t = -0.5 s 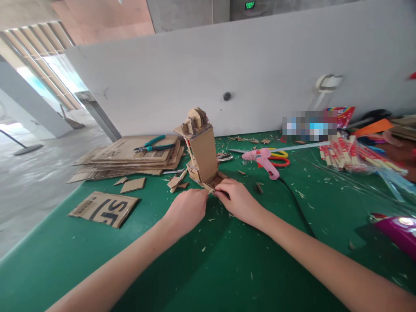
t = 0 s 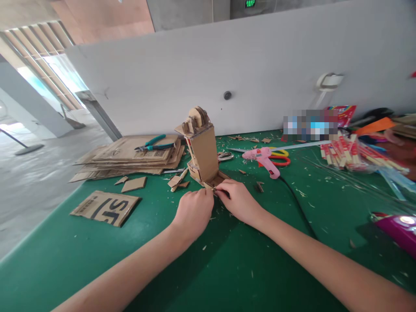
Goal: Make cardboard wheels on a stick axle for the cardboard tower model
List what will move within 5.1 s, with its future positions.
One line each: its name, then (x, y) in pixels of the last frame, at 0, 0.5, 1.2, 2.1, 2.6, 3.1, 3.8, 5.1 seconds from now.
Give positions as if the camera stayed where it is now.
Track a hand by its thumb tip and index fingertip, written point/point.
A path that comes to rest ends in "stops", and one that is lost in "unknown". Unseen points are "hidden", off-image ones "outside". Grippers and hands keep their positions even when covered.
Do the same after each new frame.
cardboard tower model: (203, 153) (203, 153) (203, 153) (201, 155) (201, 154) (199, 153) (194, 152) (195, 152)
long wooden axle stick: (213, 191) (208, 193) (203, 197) (203, 193) (190, 195) (185, 193) (178, 188) (178, 188)
short thin wooden stick: hidden hidden (224, 201) (224, 201) (224, 201) (218, 201) (231, 191) (224, 187)
left hand: (203, 199)/(207, 201) (205, 194)/(201, 205) (205, 206)/(197, 204) (206, 201)/(199, 196) (201, 199)/(196, 188) (202, 198)/(198, 183) (197, 190)/(201, 187) (207, 186)/(208, 188)
right hand: (217, 191)/(214, 196) (217, 191)/(216, 198) (233, 179)/(230, 172) (228, 184)/(220, 182) (226, 187)/(220, 183) (220, 203)/(226, 202) (244, 189)/(242, 191) (232, 189)/(231, 192)

